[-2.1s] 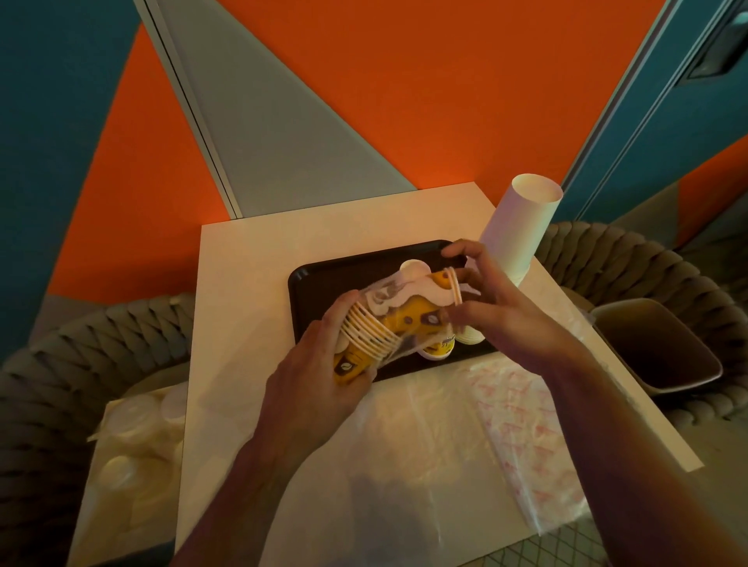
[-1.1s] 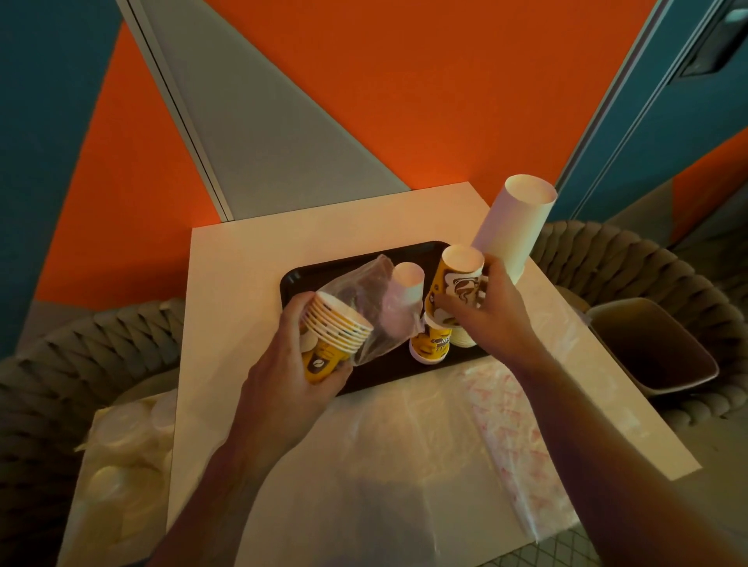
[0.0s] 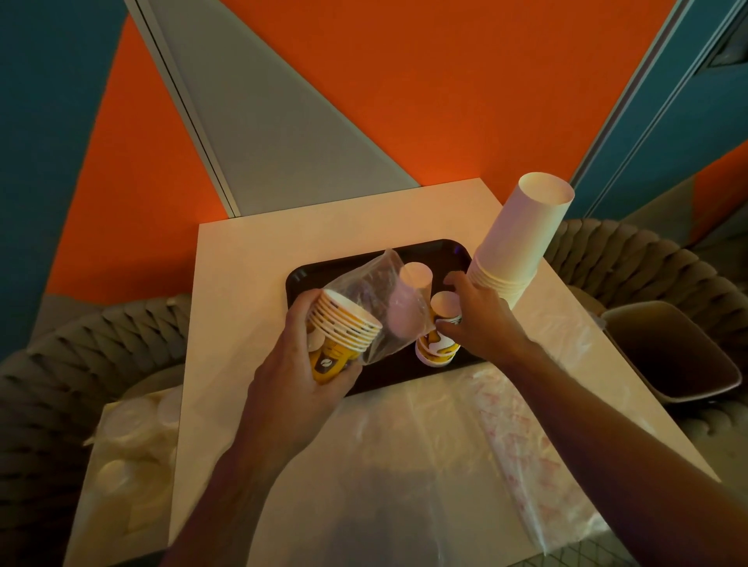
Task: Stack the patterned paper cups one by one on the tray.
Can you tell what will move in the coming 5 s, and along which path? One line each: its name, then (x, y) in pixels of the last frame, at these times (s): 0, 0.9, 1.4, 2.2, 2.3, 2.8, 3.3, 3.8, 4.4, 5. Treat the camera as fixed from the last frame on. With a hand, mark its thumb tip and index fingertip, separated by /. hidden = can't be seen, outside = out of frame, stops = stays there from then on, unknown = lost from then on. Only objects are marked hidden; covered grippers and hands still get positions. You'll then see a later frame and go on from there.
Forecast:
yellow patterned paper cup: (442, 327) hidden hidden (434, 355) (434, 355) (434, 355) (434, 355) (434, 355) (434, 355) hidden
yellow patterned paper cup: hidden hidden hidden (392, 310) (396, 308) (407, 306) (432, 306) (462, 297) (447, 314) (438, 335)
yellow patterned paper cup: (334, 352) (353, 365) (354, 375) (340, 366) (340, 364) (343, 359) (341, 351) (329, 358) (320, 362) (325, 366)
clear plastic cup sleeve: (372, 307) (391, 330) (394, 341) (373, 324) (376, 325) (372, 309) (370, 302) (360, 313) (351, 317) (362, 322)
left hand: (365, 364)/(321, 291) (383, 381)/(350, 304) (391, 390)/(360, 311) (370, 380)/(337, 299) (365, 384)/(335, 299) (372, 377)/(335, 290) (372, 369)/(326, 285) (361, 376)/(314, 294) (349, 380)/(302, 298) (353, 388)/(307, 313)
right hand: (435, 325)/(445, 284) (411, 323)/(396, 310) (384, 357)/(373, 331) (419, 317)/(407, 265) (422, 328)/(409, 269) (419, 353)/(413, 283) (417, 341)/(435, 254) (439, 315)/(475, 264) (442, 329)/(454, 289) (452, 329)/(447, 306)

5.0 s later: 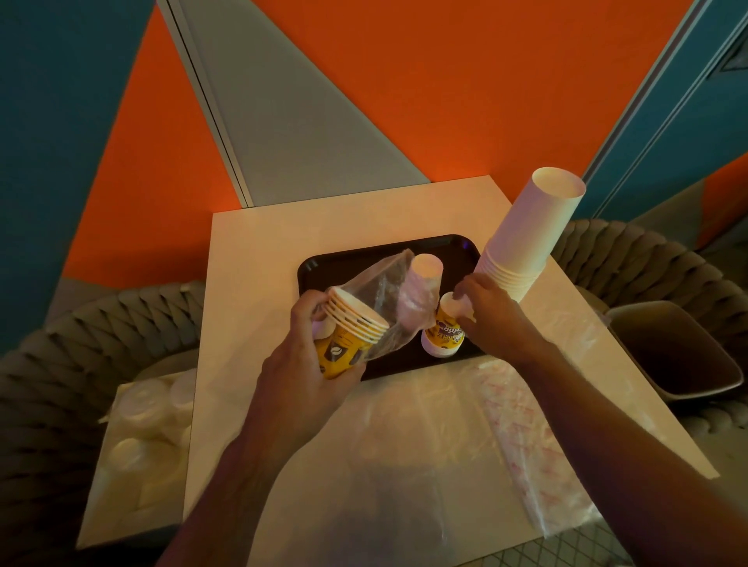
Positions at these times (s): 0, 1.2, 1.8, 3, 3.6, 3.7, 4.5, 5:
yellow patterned paper cup: hidden hidden hidden (421, 310) (440, 296) (445, 293) (450, 297) (475, 273)
yellow patterned paper cup: (342, 345) (369, 348) (373, 354) (377, 347) (375, 339) (376, 338) (364, 327) (343, 327)
clear plastic cup sleeve: (379, 305) (408, 318) (410, 325) (409, 315) (411, 303) (410, 304) (392, 288) (373, 284)
left hand: (368, 368)/(327, 294) (399, 370)/(373, 290) (397, 380)/(379, 301) (404, 375)/(380, 288) (399, 367)/(381, 282) (400, 364)/(380, 280) (398, 353)/(367, 271) (371, 353)/(334, 273)
right hand: (461, 319)/(457, 297) (397, 327)/(395, 314) (402, 335)/(397, 307) (418, 312)/(407, 290) (453, 295)/(430, 252) (464, 292)/(438, 247) (434, 345)/(425, 272) (456, 309)/(491, 242)

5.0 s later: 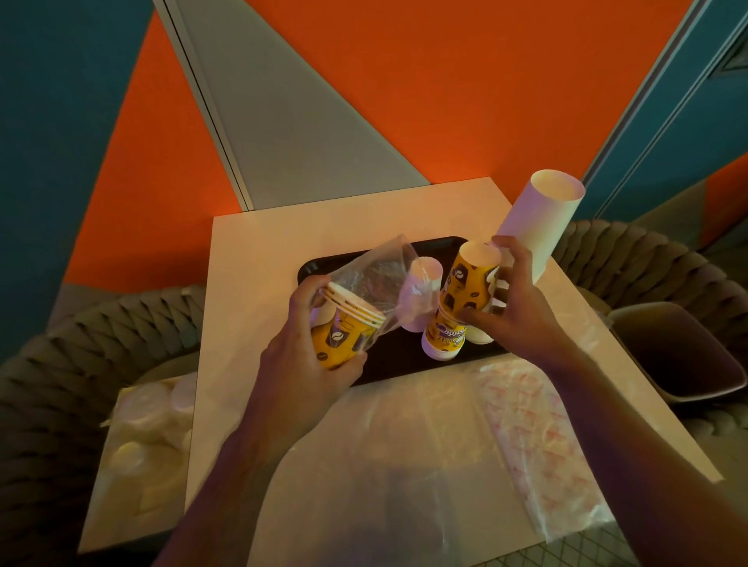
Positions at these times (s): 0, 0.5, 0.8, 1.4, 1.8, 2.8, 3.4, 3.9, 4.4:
yellow patterned paper cup: (470, 282) (448, 303) (443, 319) (447, 338) stops
yellow patterned paper cup: hidden hidden hidden hidden hidden (387, 303) (414, 293) (418, 263) (453, 282)
yellow patterned paper cup: (341, 332) (333, 333) (334, 334) (345, 337) (358, 347) (358, 346) (354, 335) (361, 311) (340, 313)
clear plastic cup sleeve: (372, 289) (362, 290) (364, 290) (380, 302) (394, 318) (392, 317) (384, 303) (379, 281) (369, 275)
left hand: (370, 358)/(331, 279) (360, 358)/(321, 282) (363, 358)/(320, 280) (373, 366)/(339, 295) (386, 379)/(356, 304) (383, 378)/(349, 293) (387, 359)/(345, 284) (397, 331)/(355, 265) (371, 336)/(323, 270)
right hand: (456, 313)/(490, 245) (446, 327)/(461, 283) (450, 336)/(458, 301) (464, 289)/(450, 278) (396, 322)/(388, 316) (392, 323)/(386, 277) (430, 331)/(428, 262) (408, 309)/(402, 240) (436, 305)/(451, 256)

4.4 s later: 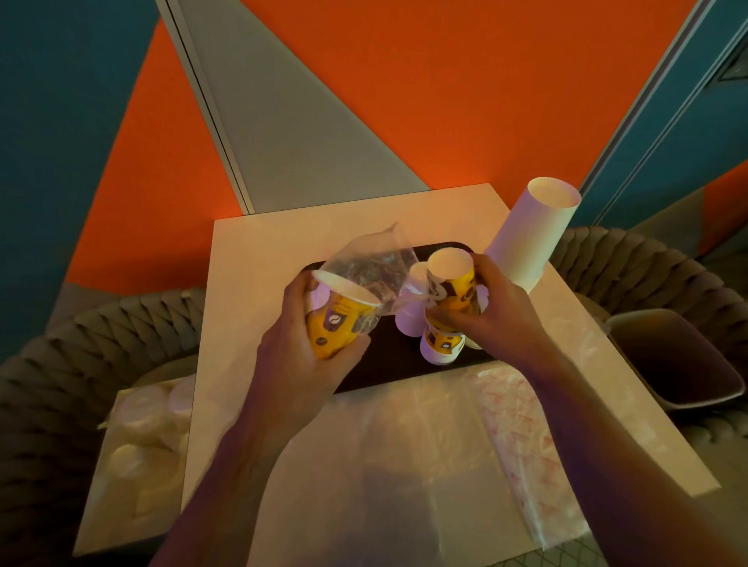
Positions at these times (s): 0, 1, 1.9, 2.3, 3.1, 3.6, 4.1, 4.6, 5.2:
yellow patterned paper cup: (451, 288) (446, 325) (440, 340) (440, 340) (440, 340) (440, 340) (440, 340) (440, 340) hidden
yellow patterned paper cup: (338, 317) (327, 329) (368, 337) (378, 335) (402, 330) (431, 325) (474, 287) (451, 318) (447, 324)
clear plastic cup sleeve: (367, 279) (357, 291) (395, 328) (398, 333) (360, 346) (362, 333) (351, 334) (347, 334) (340, 301)
left hand: (369, 340)/(322, 274) (358, 351)/(311, 286) (385, 378)/(363, 300) (378, 379)/(365, 303) (380, 360)/(367, 304) (356, 338)/(357, 319) (333, 337)/(334, 316) (329, 338)/(330, 317) (331, 304)/(326, 288)
right hand: (433, 310)/(449, 262) (447, 334)/(453, 303) (407, 329)/(392, 313) (410, 344)/(405, 325) (395, 371)/(388, 294) (412, 364)/(416, 300) (459, 299)/(494, 247) (443, 322)/(453, 283) (424, 331)/(423, 323)

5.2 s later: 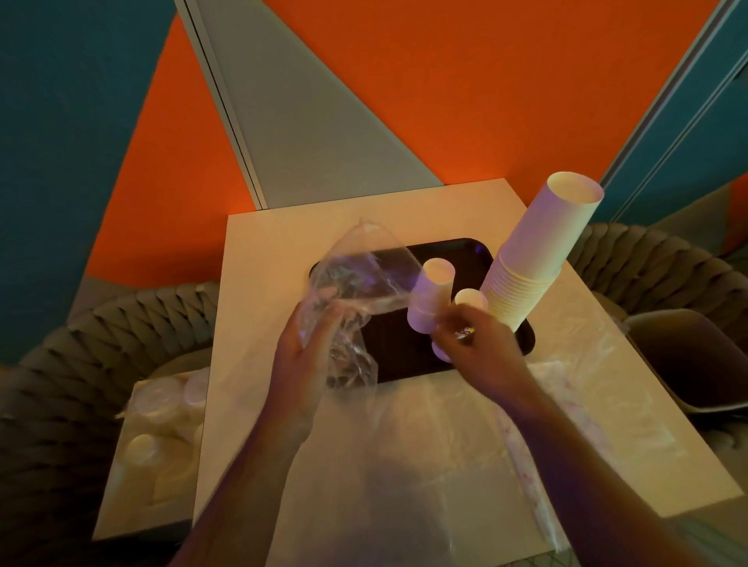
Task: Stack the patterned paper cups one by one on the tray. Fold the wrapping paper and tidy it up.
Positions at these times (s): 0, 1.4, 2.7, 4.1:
clear plastic cup sleeve: (354, 297) (381, 351) (397, 364) (592, 465)
left hand: (345, 300)/(340, 284) (304, 338)/(313, 346) (317, 397)/(337, 282) (490, 383)/(489, 372)
right hand: (437, 328)/(437, 320) (486, 343)/(467, 328) (528, 453)/(526, 303) (613, 429)/(602, 418)

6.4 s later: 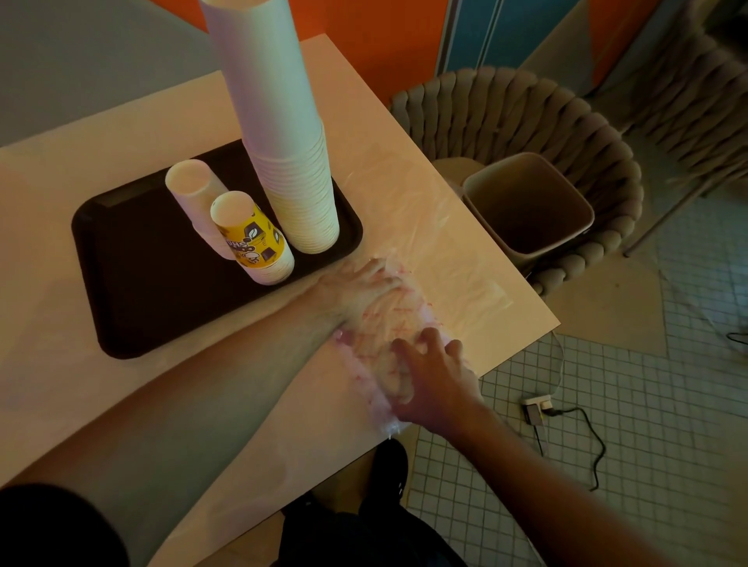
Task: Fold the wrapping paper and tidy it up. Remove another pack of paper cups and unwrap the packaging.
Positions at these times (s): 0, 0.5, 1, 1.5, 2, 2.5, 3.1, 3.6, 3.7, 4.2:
right hand: (387, 403)/(395, 342) (390, 393)/(402, 336) (392, 390)/(405, 338) (374, 376)/(363, 334) (187, 408)/(167, 387) outside outside outside outside outside/(2, 467)

